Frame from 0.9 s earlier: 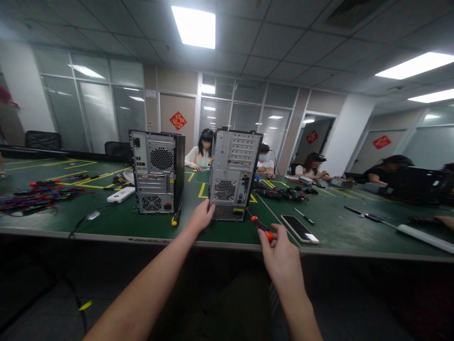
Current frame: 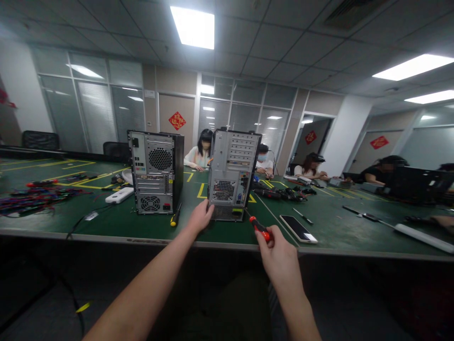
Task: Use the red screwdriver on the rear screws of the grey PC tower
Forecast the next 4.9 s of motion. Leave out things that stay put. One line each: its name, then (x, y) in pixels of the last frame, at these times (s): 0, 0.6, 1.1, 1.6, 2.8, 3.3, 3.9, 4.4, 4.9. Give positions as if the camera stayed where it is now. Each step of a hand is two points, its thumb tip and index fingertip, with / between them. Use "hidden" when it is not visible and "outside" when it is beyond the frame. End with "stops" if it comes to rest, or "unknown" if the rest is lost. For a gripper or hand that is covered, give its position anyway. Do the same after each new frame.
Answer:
right hand: (258, 232)/(261, 236) (259, 232)/(261, 233) (265, 237)/(258, 227) (259, 232)/(260, 232) (265, 237)/(258, 226) (259, 232)/(260, 228) (259, 233)/(262, 226) (265, 237)/(260, 225) (260, 235)/(260, 226)

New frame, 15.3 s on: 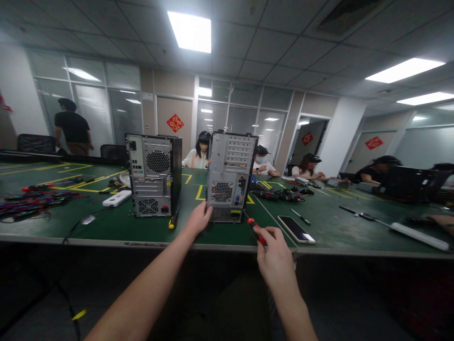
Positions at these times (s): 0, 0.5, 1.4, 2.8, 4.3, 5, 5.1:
right hand: (262, 238)/(254, 230) (255, 235)/(256, 229) (262, 239)/(255, 229) (262, 239)/(254, 228) (259, 235)/(258, 224) (264, 234)/(260, 222) (262, 232)/(263, 224)

